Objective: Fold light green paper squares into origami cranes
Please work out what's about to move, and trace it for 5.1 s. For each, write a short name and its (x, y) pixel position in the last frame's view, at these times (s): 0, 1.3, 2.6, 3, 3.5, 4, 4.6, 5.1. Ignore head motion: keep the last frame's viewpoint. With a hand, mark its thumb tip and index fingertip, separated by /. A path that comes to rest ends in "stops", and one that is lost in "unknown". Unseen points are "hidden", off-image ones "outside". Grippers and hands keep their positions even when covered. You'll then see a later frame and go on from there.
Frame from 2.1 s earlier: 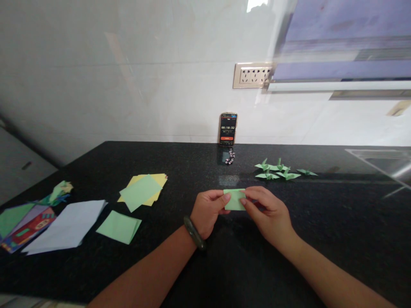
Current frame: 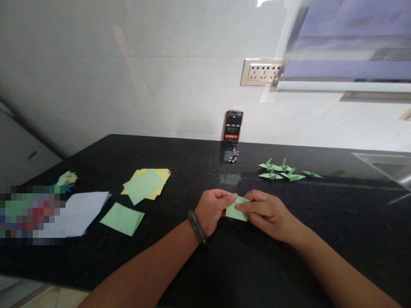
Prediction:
light green folded origami paper: (237, 209) (236, 206) (247, 201) (246, 207) (237, 194) (236, 194) (240, 191) (242, 193)
left hand: (240, 195)/(238, 200) (234, 189)/(236, 198) (243, 203)/(239, 207) (247, 207)/(245, 215) (237, 192)/(238, 201) (235, 193)/(238, 200) (240, 202)/(246, 195) (243, 204)/(249, 198)
right hand: (249, 212)/(233, 210) (238, 207)/(248, 216) (246, 193)/(248, 200) (246, 196)/(245, 202) (248, 197)/(251, 194) (247, 204)/(238, 199) (248, 200)/(240, 198) (246, 194)/(246, 197)

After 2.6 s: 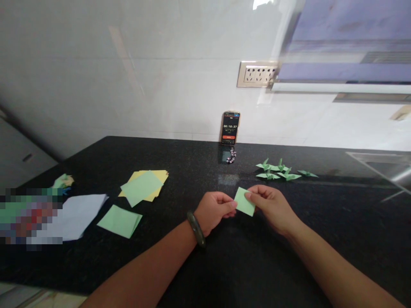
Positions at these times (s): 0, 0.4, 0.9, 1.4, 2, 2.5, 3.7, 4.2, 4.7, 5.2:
light green folded origami paper: (245, 201) (243, 206) (234, 194) (234, 194) (237, 191) (239, 193) (237, 198) stops
left hand: (241, 203)/(237, 207) (245, 207)/(243, 215) (235, 192)/(236, 201) (232, 193)/(236, 200) (238, 202)/(243, 194) (241, 204)/(246, 198) (241, 206)/(244, 202) (242, 215)/(245, 205) (244, 220)/(246, 204) (240, 210)/(245, 205)
right hand: (244, 193)/(245, 200) (244, 195)/(243, 202) (245, 197)/(248, 193) (245, 203)/(236, 199) (245, 199)/(238, 198) (244, 194)/(244, 197) (243, 198)/(242, 203) stops

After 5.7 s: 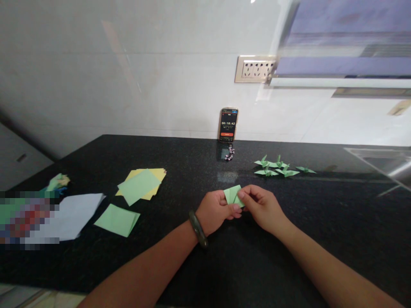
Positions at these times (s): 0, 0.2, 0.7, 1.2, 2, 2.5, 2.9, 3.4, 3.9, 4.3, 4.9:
light green folded origami paper: (234, 196) (234, 196) (233, 196) (233, 197) (239, 197) (240, 195) (240, 195) (241, 194) (244, 192) (239, 196) (236, 200)
left hand: (243, 207)/(241, 202) (240, 204)/(241, 200) (239, 204)/(241, 199) (238, 203)/(241, 200) (235, 190)/(238, 206) (243, 204)/(239, 209) (240, 200)/(237, 208) (234, 195)/(238, 204) (242, 209)/(242, 209) (239, 203)/(236, 210) (239, 203)/(239, 208)
right hand: (239, 193)/(239, 200) (240, 192)/(240, 199) (240, 191)/(240, 196) (239, 192)/(240, 195) (241, 190)/(244, 198) (243, 188)/(245, 196) (242, 189)/(245, 197) (244, 188)/(247, 196) (246, 186)/(249, 194) (243, 189)/(245, 198) (240, 194)/(241, 203)

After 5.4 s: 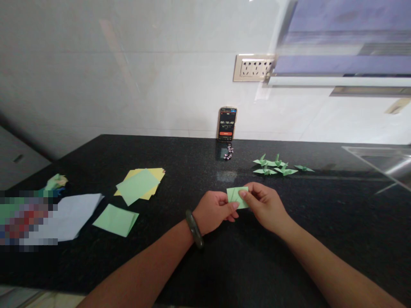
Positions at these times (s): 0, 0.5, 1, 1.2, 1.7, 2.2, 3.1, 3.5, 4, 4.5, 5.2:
light green folded origami paper: (238, 198) (238, 197) (238, 197) (238, 196) (235, 192) (236, 194) (235, 194) (230, 188) (231, 188) (233, 187) (234, 190)
left hand: (241, 204)/(239, 209) (242, 201)/(242, 207) (241, 205)/(240, 212) (241, 203)/(239, 208) (238, 197)/(238, 202) (237, 197)/(234, 207) (225, 180)/(234, 195) (227, 187)/(229, 186) (227, 190)/(233, 187) (232, 195)/(239, 187) (240, 203)/(241, 197)
right hand: (241, 191)/(242, 199) (241, 190)/(243, 199) (241, 191)/(243, 199) (242, 190)/(244, 198) (232, 197)/(236, 201) (248, 180)/(243, 199) (246, 196)/(241, 198) (241, 201)/(233, 195) (240, 199)/(232, 198) (241, 192)/(240, 194) (240, 193)/(240, 195)

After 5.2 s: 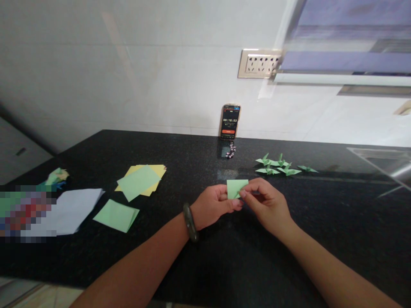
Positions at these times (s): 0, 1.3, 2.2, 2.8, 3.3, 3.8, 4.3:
left hand: (242, 202)/(244, 196) (243, 199)/(244, 195) (245, 198)/(238, 199) (241, 193)/(239, 196) (237, 188)/(240, 201) (241, 194)/(240, 191) (237, 190)/(236, 188)
right hand: (243, 192)/(243, 194) (243, 189)/(247, 180) (237, 197)/(242, 198) (238, 196)/(242, 198) (240, 194)/(244, 197) (243, 191)/(249, 196) (243, 192)/(245, 196)

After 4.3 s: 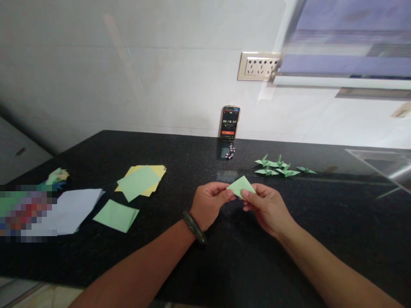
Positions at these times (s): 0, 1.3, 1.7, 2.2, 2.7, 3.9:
left hand: (236, 190)/(235, 188) (235, 201)/(239, 207) (231, 196)/(235, 199) (232, 199)/(238, 204) (240, 199)/(238, 208) (240, 200)/(239, 206)
right hand: (241, 192)/(244, 197) (244, 188)/(245, 178) (240, 193)/(242, 184) (243, 189)/(243, 193) (241, 191)/(242, 195) (240, 192)/(246, 179)

